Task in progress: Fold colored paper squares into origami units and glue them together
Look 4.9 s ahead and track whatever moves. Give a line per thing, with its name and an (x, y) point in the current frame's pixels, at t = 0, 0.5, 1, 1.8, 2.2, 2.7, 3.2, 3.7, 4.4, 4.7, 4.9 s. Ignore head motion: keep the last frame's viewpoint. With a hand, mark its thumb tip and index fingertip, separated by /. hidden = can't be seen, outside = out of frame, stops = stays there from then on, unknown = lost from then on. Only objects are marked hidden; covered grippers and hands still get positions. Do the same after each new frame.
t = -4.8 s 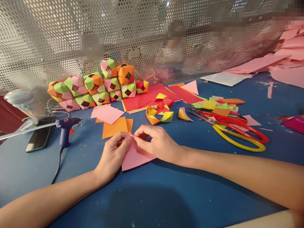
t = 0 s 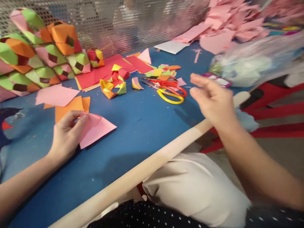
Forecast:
pink origami paper: (95, 129) (99, 126) (98, 128) (100, 131) (100, 131) (101, 134) (104, 131) (103, 134) (103, 133) stops
left hand: (87, 118)/(87, 118) (92, 110)/(95, 114) (92, 113)/(96, 115) (97, 118)/(98, 121) (97, 119)/(98, 122) (98, 122)/(99, 125) (96, 124)/(99, 124) (99, 122)/(99, 126) (100, 123)/(100, 124) (101, 122)/(101, 122) (101, 121)/(103, 122)
right hand: (187, 91)/(187, 78) (95, 116)/(94, 113) (95, 114)/(99, 117) (98, 117)/(99, 119) (101, 119)/(101, 120) (102, 119)/(101, 122) (103, 119)/(102, 119) (107, 118)/(101, 121) (101, 121)/(104, 123) stops

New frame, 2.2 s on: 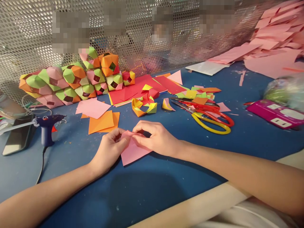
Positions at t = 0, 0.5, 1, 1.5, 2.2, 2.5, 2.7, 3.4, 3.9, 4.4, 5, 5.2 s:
pink origami paper: (133, 149) (135, 153) (136, 149) (137, 153) (135, 152) (135, 151) (135, 149) (133, 145) (135, 148) (137, 150) (139, 144) (139, 144)
left hand: (132, 136)/(131, 138) (131, 139)/(131, 141) (129, 140)/(132, 140) (133, 139)/(132, 143) (134, 140)/(132, 141) (135, 139)/(133, 138) (135, 139)/(135, 139) (132, 136)/(132, 137) (134, 139)/(134, 140) (134, 140)/(136, 138) (131, 137)/(135, 133) (132, 137)/(136, 134)

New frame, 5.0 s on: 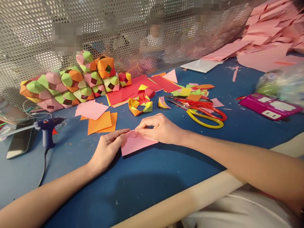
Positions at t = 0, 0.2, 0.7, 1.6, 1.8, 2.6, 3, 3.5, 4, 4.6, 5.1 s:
pink origami paper: (136, 142) (135, 142) (136, 151) (132, 138) (133, 138) (133, 142) (136, 143) (138, 144) (137, 152) (136, 142) (134, 140)
left hand: (127, 135)/(132, 131) (128, 136)/(133, 133) (135, 141)/(136, 142) (127, 136)/(124, 137) (128, 134)/(123, 135) (129, 137)/(127, 138) (129, 137)/(129, 137) (133, 137)/(131, 137) (133, 141)/(132, 144) (129, 136)/(127, 138) (128, 135)/(125, 137)
right hand: (137, 131)/(137, 135) (137, 133)/(137, 136) (137, 138)/(136, 142) (136, 126)/(135, 125) (135, 129)/(137, 127) (137, 136)/(134, 139) (135, 134)/(133, 135) (137, 132)/(136, 137) (132, 136)/(134, 138) (132, 133)/(143, 139) (133, 131)/(131, 135)

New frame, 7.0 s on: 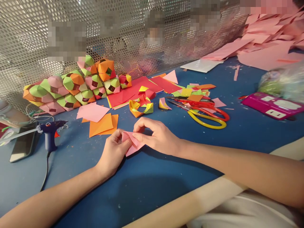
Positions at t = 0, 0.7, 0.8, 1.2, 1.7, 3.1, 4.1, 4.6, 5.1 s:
pink origami paper: (133, 143) (134, 143) (134, 142) (136, 146) (140, 151) (134, 137) (135, 139) (136, 141) (138, 146)
left hand: (134, 138)/(130, 140) (133, 141)/(133, 140) (133, 141)/(132, 141) (136, 140)/(132, 145) (137, 144)/(135, 149) (134, 136)/(133, 134) (131, 133)/(136, 132) (132, 133)/(136, 133) (135, 137)/(139, 137)
right hand: (136, 134)/(137, 136) (137, 131)/(137, 139) (137, 131)/(138, 140) (134, 135)/(132, 137) (134, 135)/(137, 140) (139, 130)/(138, 135) (137, 128)/(138, 134) (136, 129)/(134, 133) (138, 131)/(139, 137)

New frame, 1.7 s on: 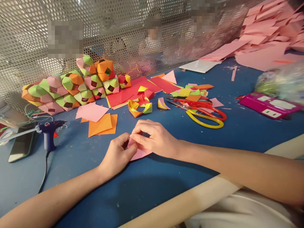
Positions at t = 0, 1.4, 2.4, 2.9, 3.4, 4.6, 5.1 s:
pink origami paper: (139, 150) (133, 137) (134, 139) (134, 140) (137, 146) (132, 143) (136, 148)
left hand: (136, 143)/(133, 148) (133, 136)/(132, 134) (130, 132)/(135, 132) (131, 133)/(134, 132) (134, 136)/(137, 136) (132, 139)/(132, 139) (130, 143)/(132, 144)
right hand: (132, 135)/(136, 140) (137, 130)/(136, 134) (136, 128)/(136, 133) (135, 129)/(133, 132) (137, 130)/(138, 137) (130, 138)/(133, 137) (128, 139)/(132, 142)

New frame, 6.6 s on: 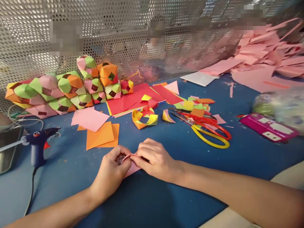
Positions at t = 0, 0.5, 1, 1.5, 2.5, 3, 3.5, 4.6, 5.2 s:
pink origami paper: (131, 165) (130, 165) (130, 157) (130, 157) (136, 167) (136, 167) (123, 140) (125, 127) (125, 127)
orange paper square: (100, 136) (100, 136) (100, 136) (100, 136) (100, 138) (103, 138) (175, 114) (151, 154) (151, 172)
small yellow and pink origami unit: (167, 117) (167, 117) (167, 116) (161, 111) (162, 117) stops
left hand: (131, 157)/(132, 158) (130, 159)/(131, 159) (127, 154)/(132, 151) (127, 154)/(132, 152) (129, 166)/(137, 164) (129, 164)/(138, 163) (123, 140)/(124, 136) (131, 157)/(133, 151) (136, 163)/(142, 163)
right hand: (133, 156)/(141, 163) (132, 158)/(139, 165) (168, 117)/(168, 116) (165, 115)/(163, 115) (114, 144)/(113, 138) (118, 126)/(121, 127) (178, 119)/(175, 114) (156, 153)/(150, 135) (157, 159)/(153, 163)

